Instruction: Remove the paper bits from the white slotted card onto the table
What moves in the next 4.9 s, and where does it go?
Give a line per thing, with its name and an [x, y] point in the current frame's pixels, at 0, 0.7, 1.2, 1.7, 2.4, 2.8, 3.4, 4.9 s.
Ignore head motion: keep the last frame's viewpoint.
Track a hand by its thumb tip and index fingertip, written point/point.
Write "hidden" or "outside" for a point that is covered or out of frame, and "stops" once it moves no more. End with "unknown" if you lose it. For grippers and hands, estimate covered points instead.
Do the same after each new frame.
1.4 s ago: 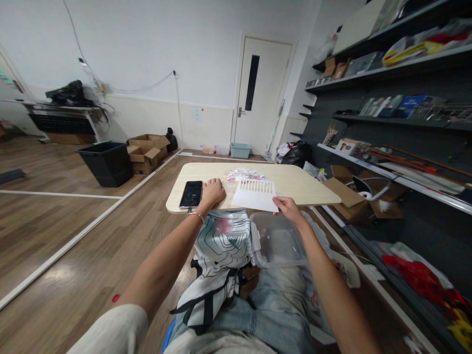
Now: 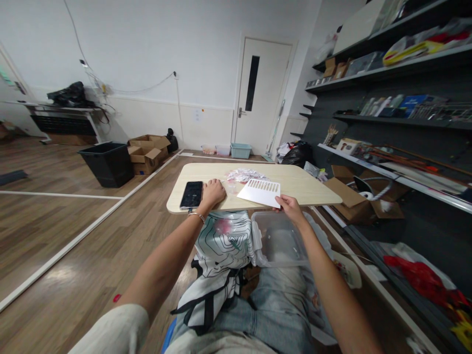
right hand: [273, 197]/[272, 200] [277, 195]/[277, 199] [272, 197]/[275, 202] [272, 198]/[273, 203] [272, 199]/[274, 204] [272, 199]/[274, 205] [272, 201]/[274, 206] [282, 202]/[287, 210]

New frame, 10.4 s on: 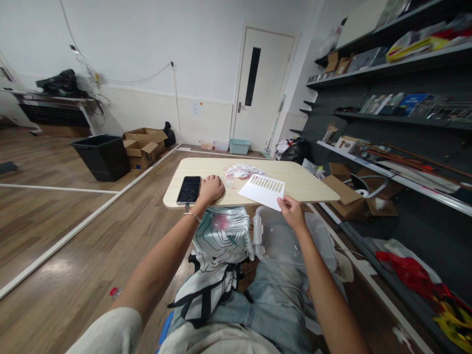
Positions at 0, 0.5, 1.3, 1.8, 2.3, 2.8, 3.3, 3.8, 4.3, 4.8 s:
right hand: [277, 197]/[281, 208] [279, 201]/[283, 212] [280, 200]/[285, 211] [279, 201]/[285, 212] [277, 203]/[281, 214] [277, 203]/[281, 214] [275, 205]/[279, 217] [268, 205]/[272, 215] [272, 200]/[277, 211] [274, 198]/[279, 210]

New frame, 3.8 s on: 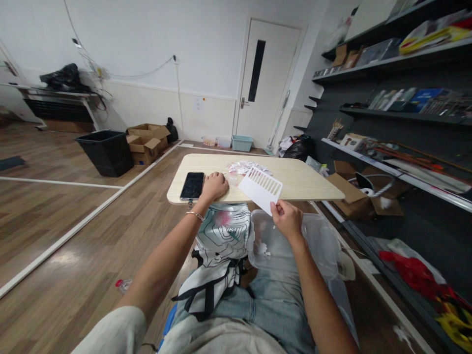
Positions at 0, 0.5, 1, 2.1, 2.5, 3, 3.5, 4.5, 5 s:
white slotted card: [261, 189] [263, 188] [264, 188] [250, 191] [252, 187] [259, 187] [263, 187] [254, 190] [250, 191]
right hand: [271, 203]/[275, 213] [275, 197]/[281, 209] [277, 196]/[282, 207] [259, 207]/[263, 216] [261, 201]/[265, 210] [273, 195]/[277, 204] [276, 193]/[280, 202] [270, 196]/[275, 204] [266, 197]/[272, 207]

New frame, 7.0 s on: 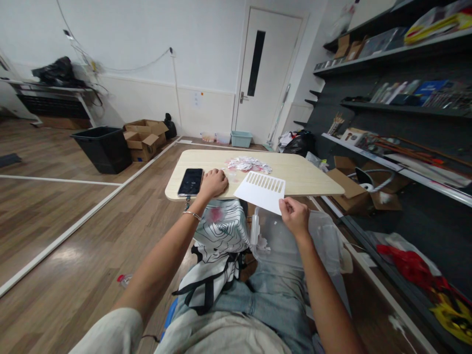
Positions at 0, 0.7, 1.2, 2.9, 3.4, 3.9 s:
white slotted card: [262, 191] [241, 205] [241, 205] [265, 196] [279, 179] [280, 175]
right hand: [279, 199]/[282, 209] [269, 194]/[271, 204] [263, 194]/[268, 206] [280, 189]/[279, 193] [294, 181]/[294, 187] [292, 182]/[295, 183]

